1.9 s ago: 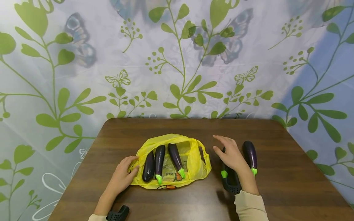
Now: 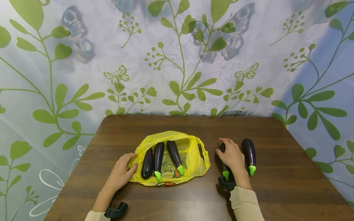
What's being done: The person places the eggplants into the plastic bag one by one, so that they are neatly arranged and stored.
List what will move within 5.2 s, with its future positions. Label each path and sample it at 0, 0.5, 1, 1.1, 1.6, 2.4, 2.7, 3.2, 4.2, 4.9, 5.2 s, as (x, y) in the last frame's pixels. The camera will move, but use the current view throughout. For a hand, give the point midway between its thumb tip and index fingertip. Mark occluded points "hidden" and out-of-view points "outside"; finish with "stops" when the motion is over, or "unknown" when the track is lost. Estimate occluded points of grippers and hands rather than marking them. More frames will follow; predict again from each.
purple eggplant with green stem: (224, 158) (225, 157) (224, 155) (223, 155) (217, 156) (207, 151) (207, 150) (201, 143) (191, 149) (184, 155) (182, 156)
right hand: (221, 144) (223, 142) (224, 140) (223, 140) (220, 138) (215, 135) (214, 132) (211, 133) (197, 149) (189, 157) (186, 157)

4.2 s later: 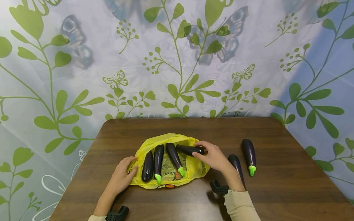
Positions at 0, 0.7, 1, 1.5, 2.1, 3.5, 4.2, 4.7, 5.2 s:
purple eggplant with green stem: (190, 150) (183, 156) (181, 157) (178, 160) (177, 160) (174, 162) (173, 162) stops
purple eggplant with green stem: (175, 158) (173, 157) (172, 158) (168, 159) (167, 159) (165, 160) stops
dark purple eggplant: (148, 167) (148, 167) (148, 167) (148, 167) (148, 167) (144, 167) (143, 168) stops
right hand: (196, 150) (188, 159) (186, 159) (181, 160) (178, 160) (172, 161) stops

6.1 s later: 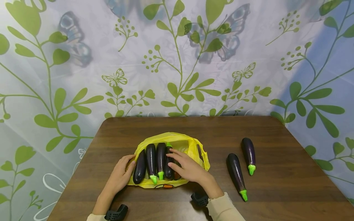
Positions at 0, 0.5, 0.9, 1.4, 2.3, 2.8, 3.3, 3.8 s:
right hand: (170, 160) (176, 156) (183, 152) (191, 148) (205, 145) (212, 144) (219, 146) (225, 150)

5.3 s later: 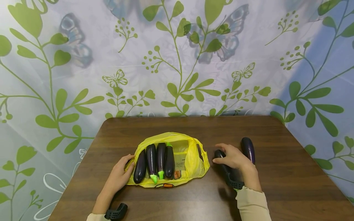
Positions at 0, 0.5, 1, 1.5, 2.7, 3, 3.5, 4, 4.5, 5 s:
purple eggplant with green stem: (225, 167) (219, 164) (217, 164) (210, 162) (201, 160) (200, 159) (200, 162) (198, 163) (194, 162) (191, 161)
right hand: (217, 155) (212, 149) (209, 149) (204, 148) (198, 146) (197, 146) (195, 148) (195, 149) (190, 148) (187, 149)

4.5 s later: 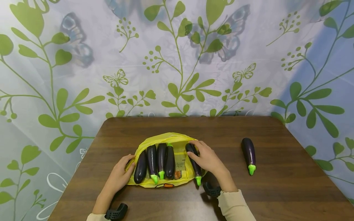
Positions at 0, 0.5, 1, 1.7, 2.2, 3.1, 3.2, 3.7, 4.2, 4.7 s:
purple eggplant with green stem: (195, 162) (192, 161) (188, 160) (185, 162) (182, 161) (178, 161) (177, 161) (178, 160) (176, 159) (174, 159)
right hand: (190, 149) (188, 149) (185, 152) (184, 153) (182, 153) (183, 155) (183, 156) (184, 157) (183, 159) (182, 161)

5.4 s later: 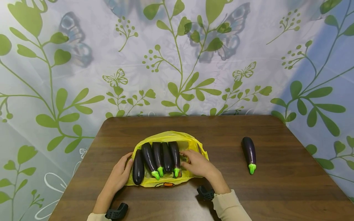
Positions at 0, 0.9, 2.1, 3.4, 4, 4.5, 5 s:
right hand: (183, 159) (186, 155) (184, 157) (198, 149) (206, 144) (212, 142) (211, 144)

